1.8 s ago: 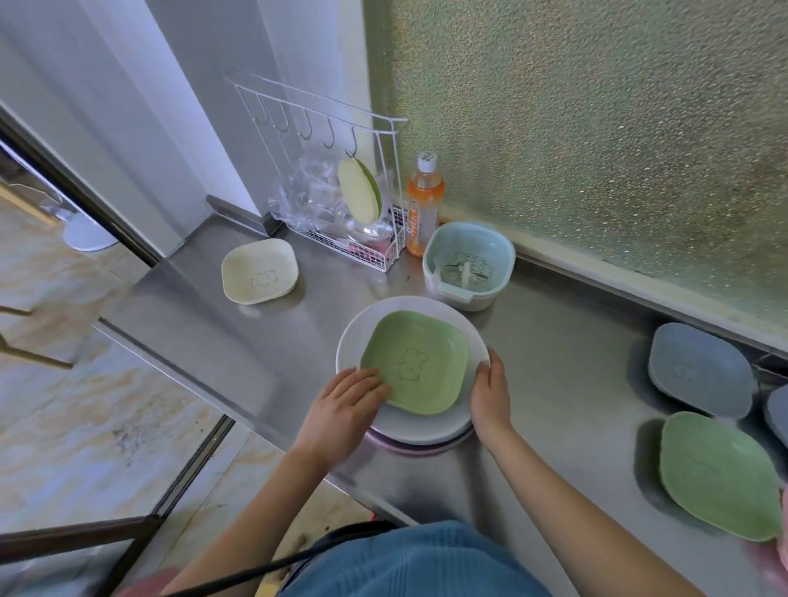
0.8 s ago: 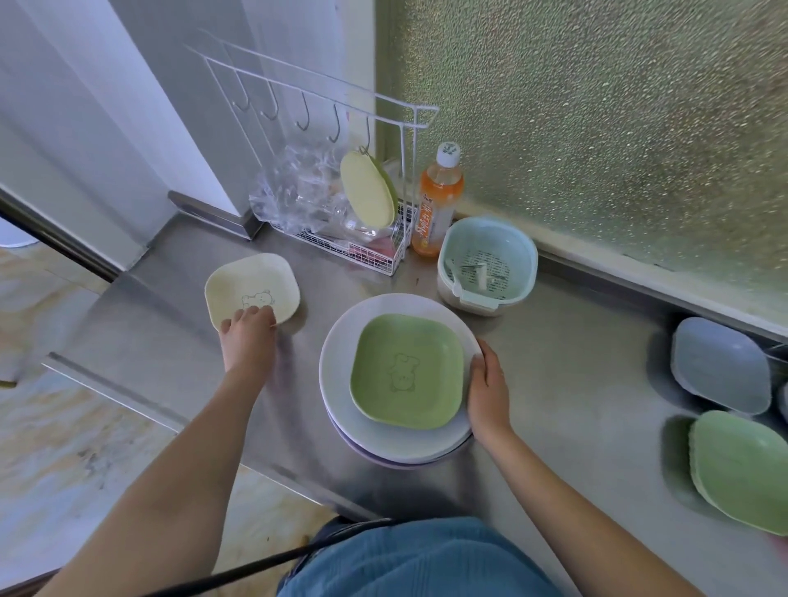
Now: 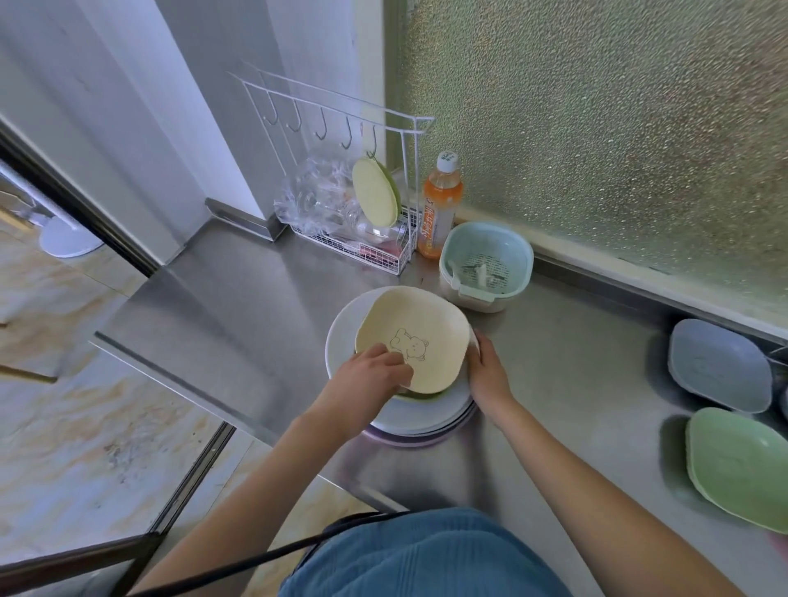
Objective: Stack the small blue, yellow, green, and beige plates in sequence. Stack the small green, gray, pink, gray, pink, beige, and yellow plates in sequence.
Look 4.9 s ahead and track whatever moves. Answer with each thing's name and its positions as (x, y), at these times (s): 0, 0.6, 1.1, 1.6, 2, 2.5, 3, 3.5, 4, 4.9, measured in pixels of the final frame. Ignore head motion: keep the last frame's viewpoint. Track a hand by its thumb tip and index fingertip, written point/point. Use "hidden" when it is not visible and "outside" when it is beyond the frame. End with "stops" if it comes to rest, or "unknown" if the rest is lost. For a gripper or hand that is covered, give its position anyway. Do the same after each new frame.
stack of large round plates: (401, 369) (401, 369) (401, 369) (405, 365) (439, 377) (560, 418) (602, 434) stops
small beige square plate: (414, 340) (414, 347) (407, 343) (408, 347) (452, 362) (619, 417) (710, 448) (743, 469) (743, 469) hidden
small green square plate: (742, 469) (742, 469) (742, 469) (742, 469) (742, 469) (742, 469) (742, 469) (746, 461) (693, 411) (629, 420)
left hand: (398, 381)/(401, 386) (422, 394)/(436, 367) (457, 377)/(471, 351) (344, 324)/(335, 306) (382, 343)/(379, 319) (514, 368)/(508, 341) (549, 382)/(534, 356) (579, 396)/(591, 366) (576, 394)/(589, 368) (585, 386)/(590, 369)
right hand: (471, 343)/(472, 327) (475, 344)/(472, 326) (476, 344)/(472, 328) (475, 343)/(475, 328) (517, 362)/(511, 350) (658, 425)/(646, 415) (724, 447)/(704, 441) (731, 497)/(702, 488) (667, 449)/(663, 422) (651, 426)/(622, 412)

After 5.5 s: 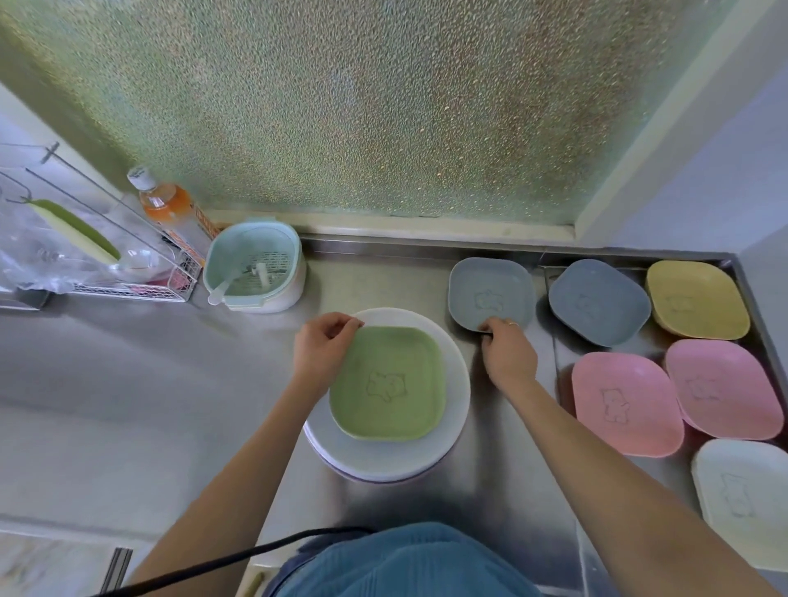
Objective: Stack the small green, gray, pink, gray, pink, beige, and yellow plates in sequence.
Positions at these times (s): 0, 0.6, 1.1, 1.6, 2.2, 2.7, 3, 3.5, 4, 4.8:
small gray square plate: (491, 295) (414, 331) (384, 434) (381, 462) (413, 547) (413, 547) (413, 547) hidden hidden hidden
small pink square plate: (627, 404) (627, 404) (627, 404) (627, 404) (620, 398) (520, 340) (406, 355) (390, 372) (388, 378) (386, 379)
left hand: (355, 320)/(364, 324) (338, 339)/(353, 333) (332, 370)/(348, 348) (332, 368)/(352, 350) (436, 376)/(451, 346) (416, 361)/(424, 339) (339, 350)/(351, 335) (329, 379)/(337, 333) (332, 382)/(335, 340) (508, 328)/(522, 291)
right hand: (491, 336)/(483, 326) (415, 368)/(395, 356) (391, 451)/(371, 433) (401, 432)/(382, 407) (600, 444)/(587, 440) (532, 410)/(530, 401) (435, 420)/(435, 411) (416, 439)/(420, 424) (429, 391)/(439, 340) (614, 366)/(629, 334)

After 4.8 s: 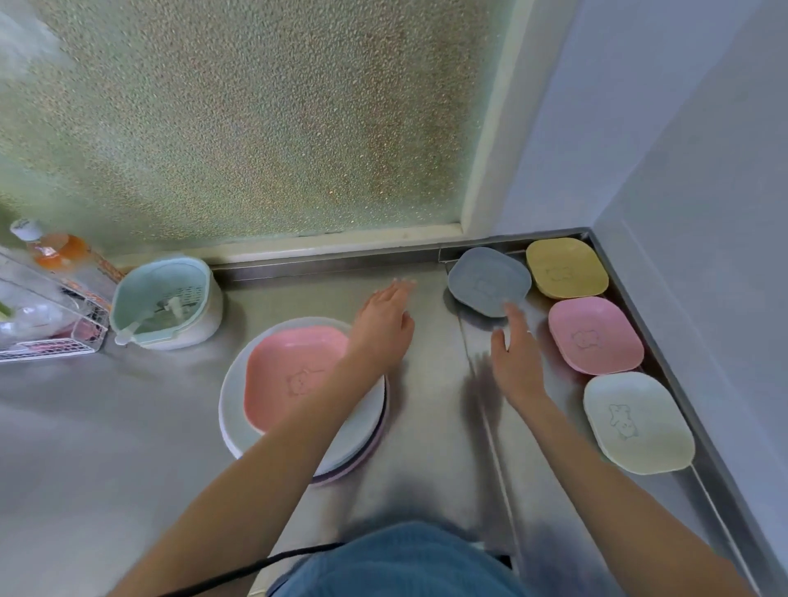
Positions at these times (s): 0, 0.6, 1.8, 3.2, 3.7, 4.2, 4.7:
small gray square plate: (489, 282) (490, 277) (423, 323) (297, 376) stops
small pink square plate: (595, 335) (595, 335) (595, 335) (595, 335) (595, 335) (595, 335) (522, 394)
small yellow square plate: (566, 267) (570, 260) (492, 314) stops
left hand: (401, 312)/(409, 278) (467, 317)/(478, 296) (404, 359)/(403, 355) (245, 387)/(230, 340) (245, 372)/(244, 342) (240, 370)/(257, 355) (222, 390)/(226, 376)
right hand: (498, 329)/(505, 300) (547, 309)/(557, 287) (466, 363)/(452, 340) (276, 417)/(287, 422) (343, 367)/(337, 326) (456, 384)/(476, 364) (479, 406)/(474, 418)

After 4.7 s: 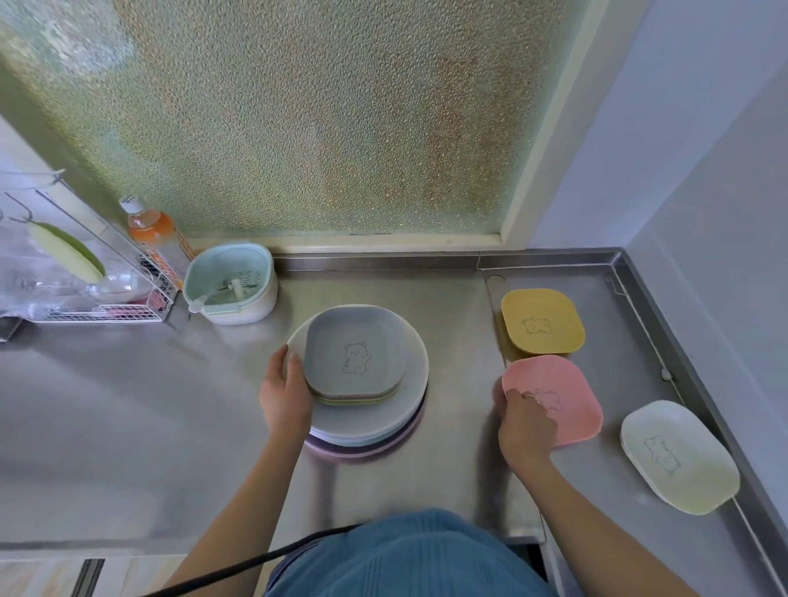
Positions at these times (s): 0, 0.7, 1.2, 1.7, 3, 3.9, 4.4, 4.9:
small pink square plate: (553, 399) (344, 332) (355, 347) (357, 345) (374, 366) stops
small beige square plate: (680, 457) (680, 457) (680, 457) (680, 457) (680, 457) (653, 445) (462, 334) (366, 333)
left hand: (289, 354)/(290, 344) (270, 363)/(281, 354) (307, 336)/(315, 322) (313, 344)/(313, 311) (381, 339)/(364, 291) (546, 421)/(547, 387) (411, 338)/(413, 322) (317, 353)/(322, 329)
right hand: (515, 400)/(509, 412) (363, 383)/(331, 368) (350, 388)/(343, 388) (349, 401)/(345, 388) (450, 371)/(468, 338) (634, 481)/(618, 446) (454, 387)/(440, 367) (391, 356)/(404, 310)

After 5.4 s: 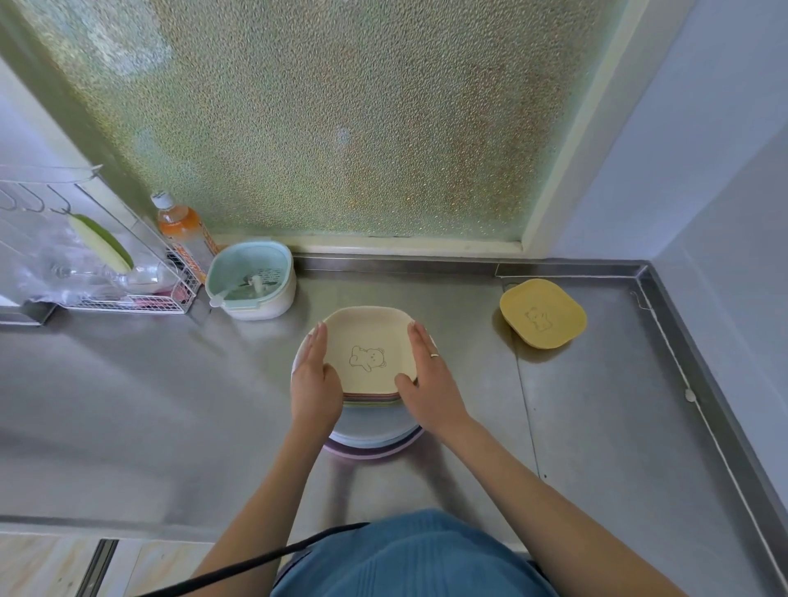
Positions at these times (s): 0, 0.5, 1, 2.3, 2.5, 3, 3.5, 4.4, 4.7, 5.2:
stack of large round plates: (367, 386) (367, 386) (367, 386) (367, 386) (367, 386) (367, 386) (368, 382) (354, 308) stops
small yellow square plate: (543, 313) (543, 313) (529, 320) (371, 346) (370, 348) (372, 349) (374, 353) (356, 287) stops
left hand: (318, 374)/(320, 324) (322, 326)/(331, 315) (326, 329)/(336, 319) (326, 338)/(336, 322) (322, 331)/(324, 312) (287, 367)/(291, 362) (310, 412)/(315, 411) (297, 319)/(305, 302) (292, 318)/(298, 301) (298, 347)/(313, 355)
right hand: (400, 371)/(412, 320) (487, 336)/(500, 308) (511, 351)/(509, 343) (374, 371)/(368, 368) (398, 334)/(402, 308) (435, 339)/(446, 323) (441, 370)/(431, 367) (366, 362)/(388, 333) (355, 364)/(382, 339) (377, 349)/(389, 338)

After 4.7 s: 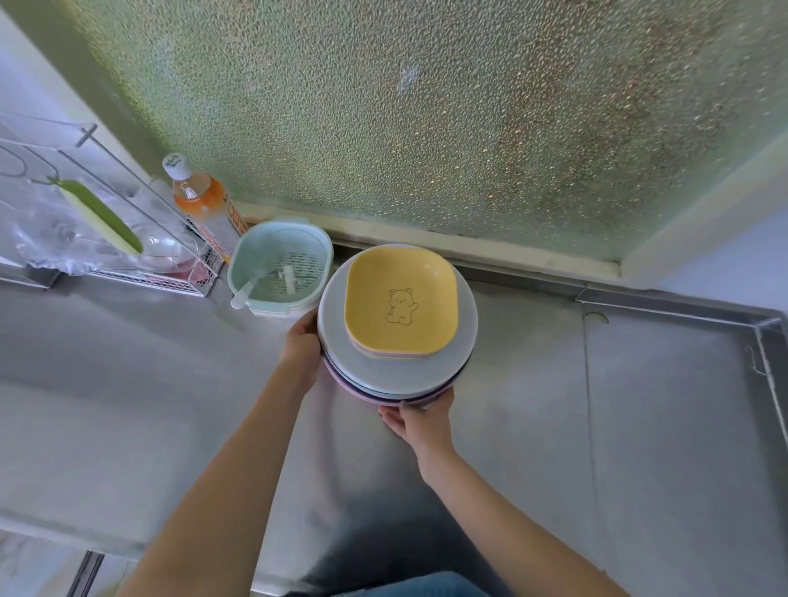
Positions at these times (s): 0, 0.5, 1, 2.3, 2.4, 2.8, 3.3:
left hand: (326, 328)/(336, 306) (331, 366)/(347, 375) (286, 352)/(300, 359) (362, 287)/(373, 255) (362, 286)/(373, 255) (361, 278)/(371, 254) (361, 261)/(381, 252)
right hand: (397, 403)/(430, 371) (426, 389)/(439, 370) (488, 363)/(500, 341) (452, 318)/(461, 279) (450, 316)/(458, 278) (451, 314)/(461, 274) (457, 273)/(445, 255)

